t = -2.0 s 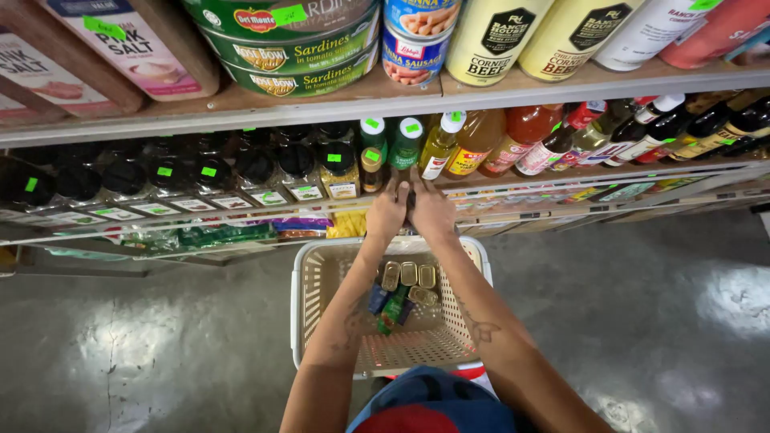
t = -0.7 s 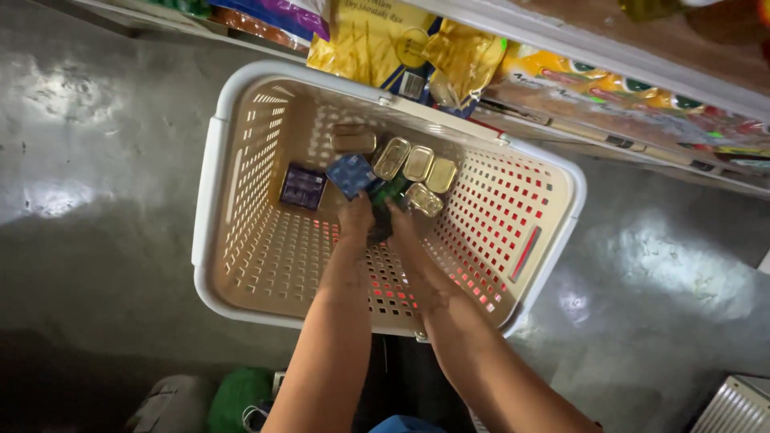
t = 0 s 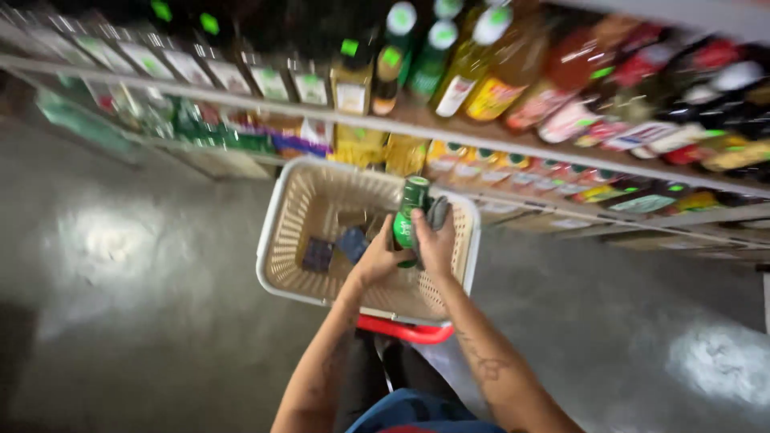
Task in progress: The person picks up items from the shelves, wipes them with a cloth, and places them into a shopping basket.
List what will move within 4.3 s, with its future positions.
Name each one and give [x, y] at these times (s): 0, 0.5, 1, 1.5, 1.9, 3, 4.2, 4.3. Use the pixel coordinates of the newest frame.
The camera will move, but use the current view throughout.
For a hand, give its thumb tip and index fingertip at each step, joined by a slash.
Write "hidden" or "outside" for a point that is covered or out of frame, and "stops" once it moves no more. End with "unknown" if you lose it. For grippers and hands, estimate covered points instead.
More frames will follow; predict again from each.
green glass bottle with white cap: [409, 219] [467, 219] [523, 182] [537, 143] [509, 138] [580, 182] [533, 190] [545, 179]
gray cloth: [437, 213] [497, 182] [544, 196] [485, 165] [474, 175] [544, 198] [501, 221] [507, 222]
left hand: [423, 255]/[407, 216] [448, 233]/[443, 187] [434, 157]/[464, 141] [442, 156]/[474, 142] [418, 141]/[445, 134] [511, 156]/[510, 152] [496, 140]/[474, 121] [508, 140]/[479, 121]
right hand: [409, 209]/[433, 203] [471, 189]/[486, 165] [498, 243]/[517, 177] [461, 203]/[460, 172] [441, 229]/[443, 204] [503, 217]/[558, 164] [533, 187]/[498, 178] [539, 179]/[514, 170]

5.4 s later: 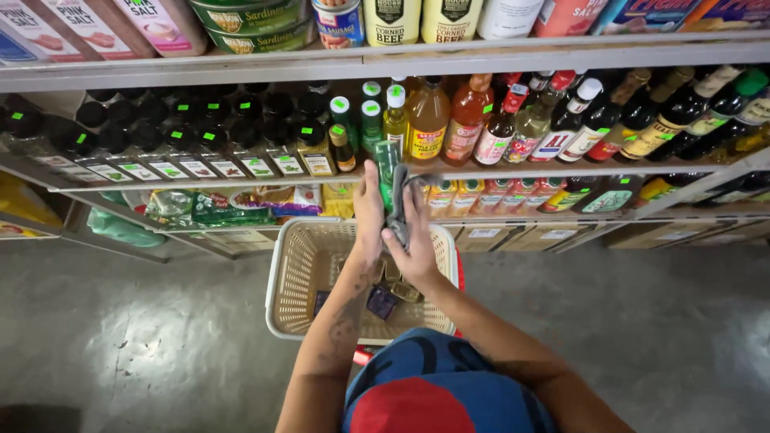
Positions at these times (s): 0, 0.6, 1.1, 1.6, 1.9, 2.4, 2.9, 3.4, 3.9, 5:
green glass bottle with white cap: [387, 176] [372, 194] [396, 228] [379, 196] [390, 170] [380, 176] [375, 187] [367, 178] [353, 177] [375, 178]
gray cloth: [402, 202] [402, 197] [383, 169] [398, 199] [407, 202] [401, 192] [402, 220] [394, 208] [389, 191] [400, 192]
left hand: [372, 163]/[388, 171] [344, 174]/[376, 182] [375, 170]/[407, 185] [361, 170]/[384, 180] [376, 167]/[382, 166] [363, 167]/[388, 178] [340, 162]/[363, 164] [345, 154]/[358, 160] [335, 159]/[340, 159] [355, 163]/[367, 155]
right hand: [382, 228]/[405, 184] [397, 219]/[401, 207] [391, 202]/[385, 177] [377, 225]/[405, 178] [389, 225]/[416, 184] [381, 209]/[401, 181] [386, 214]/[388, 210] [374, 224]/[393, 194] [370, 222]/[393, 181] [388, 184]/[401, 182]

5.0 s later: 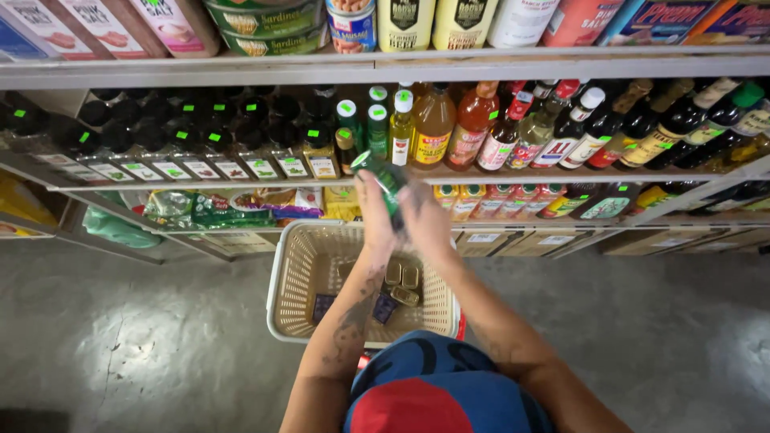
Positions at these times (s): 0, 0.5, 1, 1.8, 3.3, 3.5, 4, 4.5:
green glass bottle with white cap: [383, 184] [379, 183] [400, 224] [384, 210] [377, 167] [379, 162] [379, 151] [379, 151]
gray cloth: [407, 198] [413, 206] [402, 166] [409, 226] [390, 175] stops
left hand: [365, 169]/[375, 161] [362, 159]/[349, 170] [377, 173]/[406, 180] [358, 164]/[379, 176] [381, 179]/[362, 155] [381, 177]/[362, 153] [370, 185]/[363, 167] [375, 190]/[366, 171]
right hand: [396, 190]/[408, 189] [394, 211]/[417, 198] [416, 157]/[423, 135] [399, 219]/[393, 203] [379, 182]/[392, 166] [380, 183]/[395, 167] [377, 180]/[398, 170] [378, 179]/[397, 176]

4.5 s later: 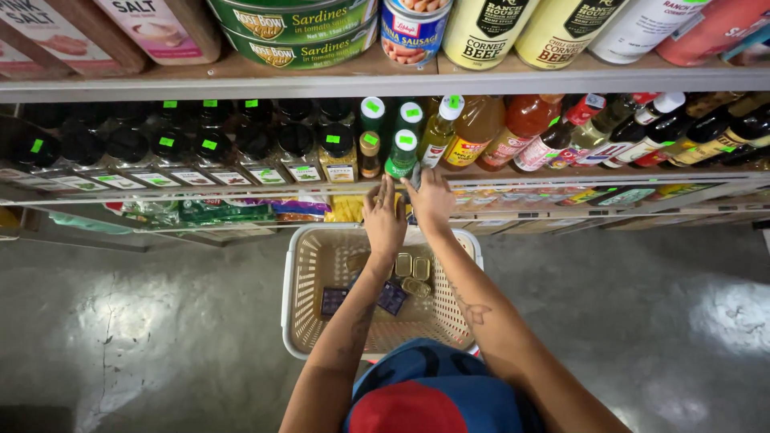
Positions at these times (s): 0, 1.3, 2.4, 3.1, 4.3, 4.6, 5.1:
gray cloth: [415, 178] [410, 160] [419, 165] [417, 167] [417, 170] [452, 142] [463, 192]
yellow oil bottle with white cap: [439, 132] [439, 132] [439, 132] [439, 132] [439, 132] [441, 139] [456, 189]
left hand: [402, 197]/[391, 176] [422, 65]/[411, 45] [445, 101]/[416, 59] [432, 112]/[407, 84] [414, 145]/[412, 118] [425, 150]/[417, 130] [437, 211]/[435, 181]
right hand: [401, 180]/[423, 176] [399, 165]/[412, 135] [401, 169]/[428, 155] [400, 171]/[425, 165] [405, 173]/[423, 162] [439, 133]/[479, 107] [449, 180]/[472, 164]

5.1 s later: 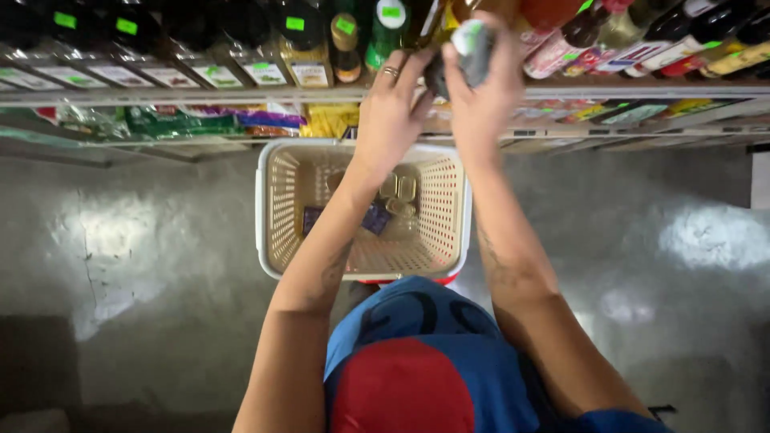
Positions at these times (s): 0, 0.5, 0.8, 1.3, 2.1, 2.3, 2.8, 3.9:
gray cloth: [463, 63] [439, 206] [409, 236] [404, 237] [403, 231] [416, 167] hidden [438, 50]
yellow oil bottle with white cap: [455, 54] [424, 199] [409, 230] [408, 227] [404, 228] stops
left hand: [427, 95]/[429, 50] [424, 226]/[421, 197] [410, 255]/[405, 247] [404, 256]/[402, 255] [408, 244]/[395, 237] [403, 159]/[413, 165] [456, 27]/outside [425, 82]/[434, 64]
right hand: [446, 47]/[480, 18] [429, 219]/[439, 189] [417, 229]/[416, 226] [412, 226]/[412, 231] [406, 231]/[415, 224] [414, 160]/[429, 159] outside [434, 39]/[458, 23]

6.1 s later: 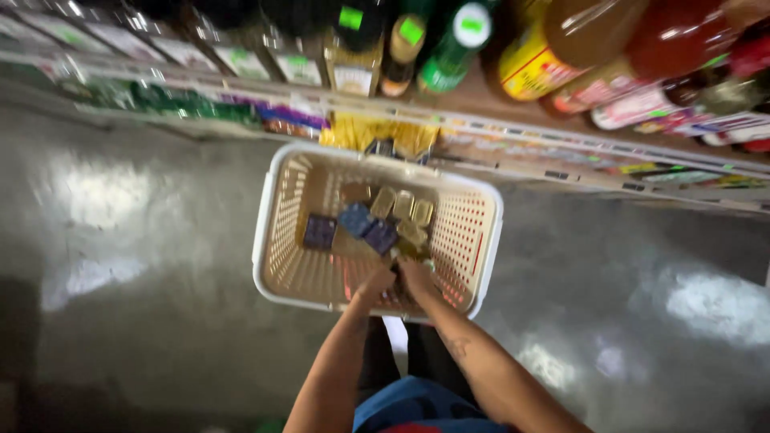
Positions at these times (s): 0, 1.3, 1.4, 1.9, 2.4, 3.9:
gray cloth: [398, 277] [444, 212] [448, 211] [441, 210] [435, 187] [443, 164]
yellow oil bottle with white cap: [415, 262] [430, 315] stops
left hand: [399, 294]/[398, 289] [435, 154]/[409, 116] [440, 155]/[414, 113] [440, 155]/[415, 114] [445, 106]/[438, 108] [433, 23]/[449, 8]
right hand: [402, 262]/[400, 262] [495, 81]/[483, 81] [488, 65]/[475, 71] [479, 73]/[468, 72] [437, 155]/[444, 125] [425, 127]/[467, 57]

